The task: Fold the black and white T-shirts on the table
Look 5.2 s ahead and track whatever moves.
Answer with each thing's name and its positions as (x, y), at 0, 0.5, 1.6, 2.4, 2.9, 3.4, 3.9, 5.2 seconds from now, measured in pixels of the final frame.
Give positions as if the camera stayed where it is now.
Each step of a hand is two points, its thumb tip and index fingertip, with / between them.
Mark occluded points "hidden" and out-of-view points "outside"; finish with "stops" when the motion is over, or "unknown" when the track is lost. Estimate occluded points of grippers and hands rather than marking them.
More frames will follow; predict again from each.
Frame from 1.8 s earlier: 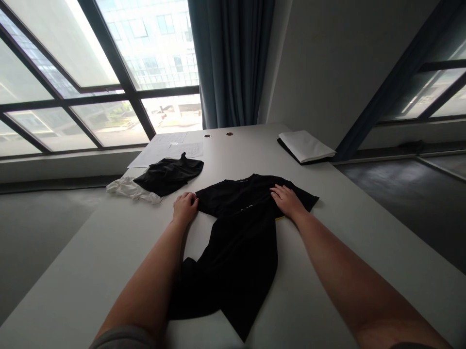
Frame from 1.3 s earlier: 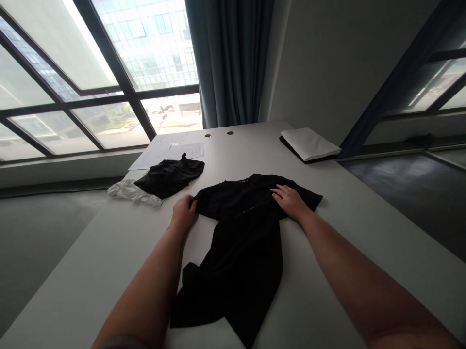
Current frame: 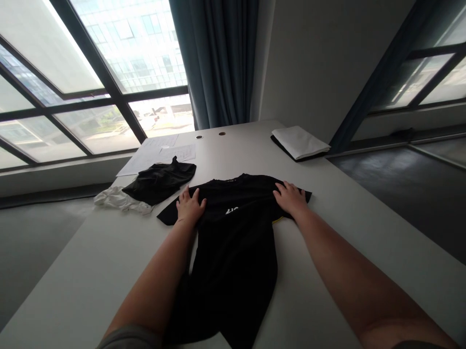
black T-shirt with white and yellow print: (234, 247) (235, 244) (237, 237) stops
left hand: (205, 199)/(199, 190) (212, 197)/(208, 189) (183, 207)/(185, 204) (178, 207)/(180, 202) (181, 200)/(178, 193) (179, 204)/(175, 190) (199, 211)/(199, 200) (204, 297)/(211, 299)
right hand: (274, 190)/(276, 184) (257, 187)/(258, 179) (269, 191)/(265, 188) (281, 208)/(270, 199) (280, 208)/(270, 199) (280, 207)/(270, 200) (290, 202)/(281, 193) (289, 282)/(285, 288)

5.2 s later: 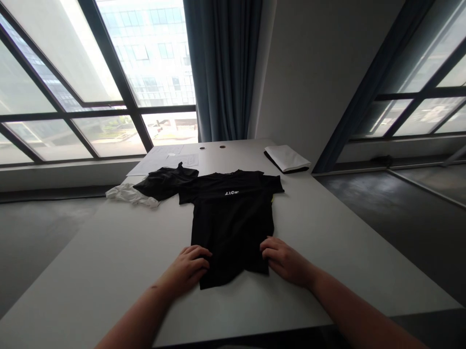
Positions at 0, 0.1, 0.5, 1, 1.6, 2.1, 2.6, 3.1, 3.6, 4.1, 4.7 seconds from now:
black T-shirt with white and yellow print: (232, 225) (233, 225) (243, 246) (241, 246) (241, 246) (240, 244) (241, 240) (240, 240) (240, 240) (241, 237) (243, 235)
left hand: (202, 269)/(207, 271) (197, 269)/(203, 273) (189, 294)/(188, 301) (213, 250)/(214, 232) (190, 206)/(188, 199) (186, 197)/(184, 203) (189, 192)/(186, 186) (215, 203)/(215, 193) (218, 195)/(211, 189) (213, 183)/(204, 179) (217, 211)/(214, 199)
right hand: (270, 258)/(267, 263) (282, 259)/(278, 261) (327, 277)/(324, 283) (264, 249)/(259, 229) (282, 195)/(282, 192) (286, 189)/(291, 194) (284, 188)/(286, 189) (282, 189)/(285, 186) (280, 190)/(281, 179) (285, 186)/(281, 179) (278, 186)/(274, 180)

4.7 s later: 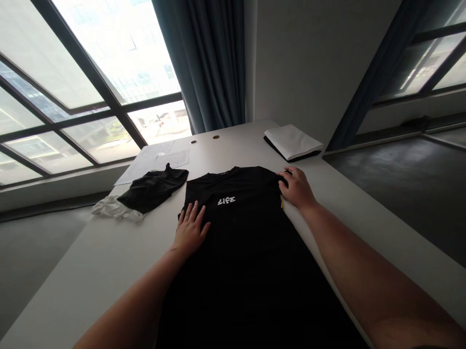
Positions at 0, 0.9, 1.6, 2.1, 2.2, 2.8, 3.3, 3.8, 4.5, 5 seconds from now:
black T-shirt with white and yellow print: (239, 250) (228, 265) (235, 262) (235, 261) (235, 261) (236, 260) (236, 262) (236, 263) (230, 262) (234, 259)
left hand: (206, 222)/(203, 207) (183, 276)/(188, 254) (258, 208)/(255, 196) (258, 209)/(256, 197) (258, 208)/(256, 197) (258, 208)/(256, 197) (236, 192)/(237, 184) (242, 211)/(245, 200) (196, 216)/(191, 203) (196, 194)/(189, 188)
right hand: (279, 183)/(274, 175) (246, 257)/(240, 238) (284, 193)/(285, 189) (287, 195)/(283, 174) (285, 196)/(279, 176) (289, 188)/(288, 181) (270, 194)/(258, 179) (265, 214)/(256, 203) (259, 205)/(254, 194) (242, 185)/(249, 175)

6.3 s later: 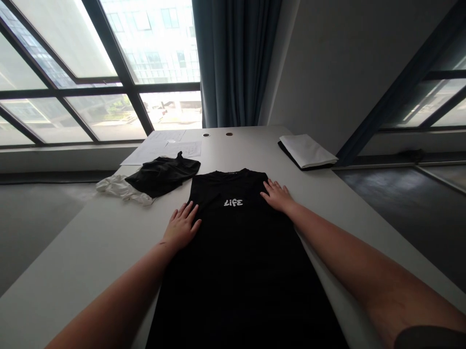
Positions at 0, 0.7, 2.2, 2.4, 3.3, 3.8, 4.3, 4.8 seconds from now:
black T-shirt with white and yellow print: (237, 250) (237, 266) (230, 265) (231, 260) (232, 262) (233, 273) (251, 267) (244, 249)
left hand: (200, 220)/(199, 205) (191, 297)/(198, 269) (169, 323)/(173, 292) (175, 309)/(179, 278) (150, 342)/(154, 327) outside outside (219, 315)/(227, 276)
right hand: (261, 192)/(265, 182) (279, 269)/(270, 245) (216, 194)/(219, 185) (216, 190)/(219, 181) (188, 184)/(193, 176) (205, 173)/(204, 174) (224, 185)/(226, 180) (223, 179)/(226, 172)

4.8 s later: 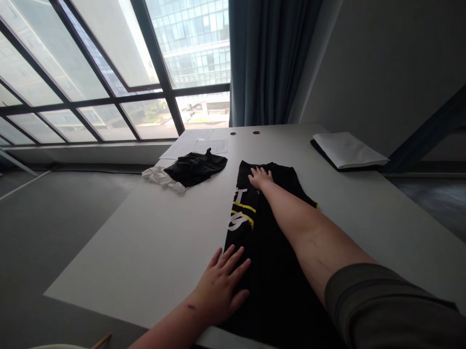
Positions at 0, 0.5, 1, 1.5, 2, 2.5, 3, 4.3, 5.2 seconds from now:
black T-shirt with white and yellow print: (268, 242) (268, 236) (269, 237) (267, 235) (256, 235) (255, 230) (253, 226) (259, 228) (256, 206)
left hand: (243, 293)/(251, 261) (228, 294)/(249, 277) (324, 315)/(339, 311) (333, 319)/(340, 319) (253, 302)/(270, 307) (262, 312)/(269, 285) (256, 296)/(260, 293) (223, 280)/(233, 279) (227, 213)/(226, 213)
right hand: (249, 174)/(252, 168) (256, 167)/(258, 162) (296, 177)/(289, 172) (294, 169)/(287, 169) (261, 167)/(259, 166) (255, 172)/(257, 165) (274, 201)/(266, 196) unknown

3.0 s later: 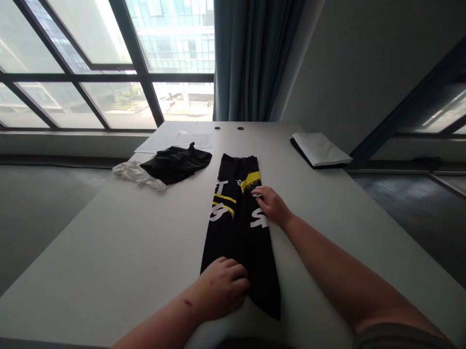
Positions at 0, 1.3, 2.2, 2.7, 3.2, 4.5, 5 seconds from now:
black T-shirt with white and yellow print: (239, 225) (246, 228) (241, 204) (242, 205) (242, 205) (241, 235) (246, 250)
left hand: (244, 296)/(248, 292) (211, 285)/(221, 283) (213, 213)/(211, 212) (208, 223)/(205, 225) (207, 247)/(205, 254) (218, 175)/(218, 170) (212, 222)/(220, 218)

